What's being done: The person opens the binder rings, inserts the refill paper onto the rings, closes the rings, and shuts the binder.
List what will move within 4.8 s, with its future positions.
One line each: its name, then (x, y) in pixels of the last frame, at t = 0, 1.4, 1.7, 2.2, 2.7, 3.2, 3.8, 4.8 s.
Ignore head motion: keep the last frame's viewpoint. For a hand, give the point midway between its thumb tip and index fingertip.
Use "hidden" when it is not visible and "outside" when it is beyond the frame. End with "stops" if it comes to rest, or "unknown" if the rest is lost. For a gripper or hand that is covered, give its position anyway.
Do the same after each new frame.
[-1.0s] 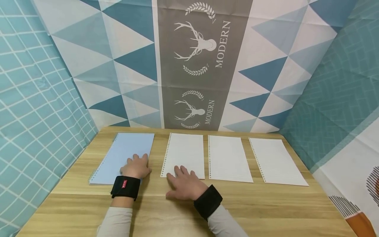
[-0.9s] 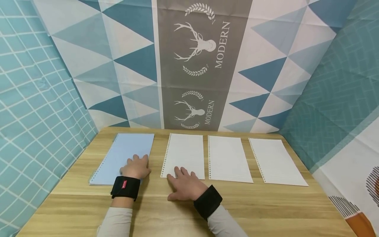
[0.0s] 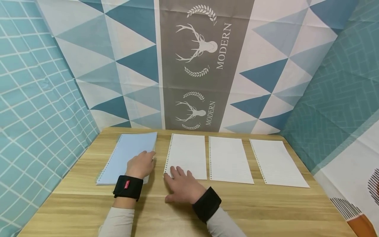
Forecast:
blue ring binder notebook: (127, 157) (120, 157) (120, 157) (122, 158) (124, 157) (128, 157) (134, 156) (134, 156)
white punched refill sheet: (187, 156) (187, 156) (187, 156) (187, 156) (188, 154) (194, 154) (196, 153) (197, 153)
left hand: (150, 158) (64, 141) (68, 155) (92, 167) (110, 161) (122, 160) (127, 162) (127, 161)
right hand: (160, 190) (146, 203) (145, 203) (149, 201) (157, 188) (167, 183) (195, 167) unknown

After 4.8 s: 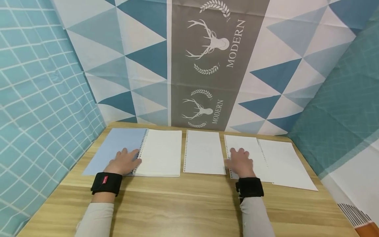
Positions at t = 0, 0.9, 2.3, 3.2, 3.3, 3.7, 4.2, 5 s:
left hand: (134, 157) (131, 166) (127, 171) stops

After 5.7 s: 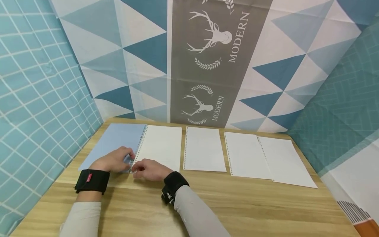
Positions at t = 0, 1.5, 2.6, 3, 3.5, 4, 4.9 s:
right hand: (127, 175) (128, 169) stops

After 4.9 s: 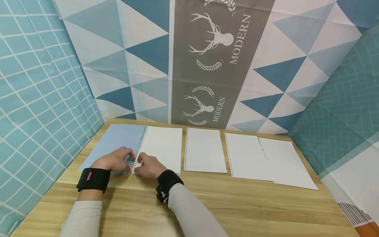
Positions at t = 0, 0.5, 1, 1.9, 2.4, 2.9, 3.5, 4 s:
left hand: (125, 167) (125, 166) (123, 167) (124, 166) (124, 166) (125, 164) (137, 135) (140, 137)
right hand: (131, 168) (127, 166) (128, 168) (127, 167) (127, 167) (126, 166) (141, 141) (141, 138)

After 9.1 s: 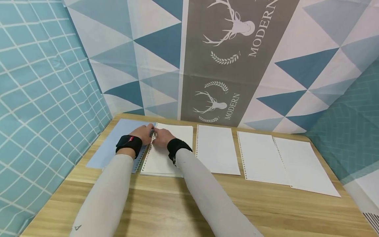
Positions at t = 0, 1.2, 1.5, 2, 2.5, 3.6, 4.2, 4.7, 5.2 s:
left hand: (147, 133) (150, 130) (149, 127) stops

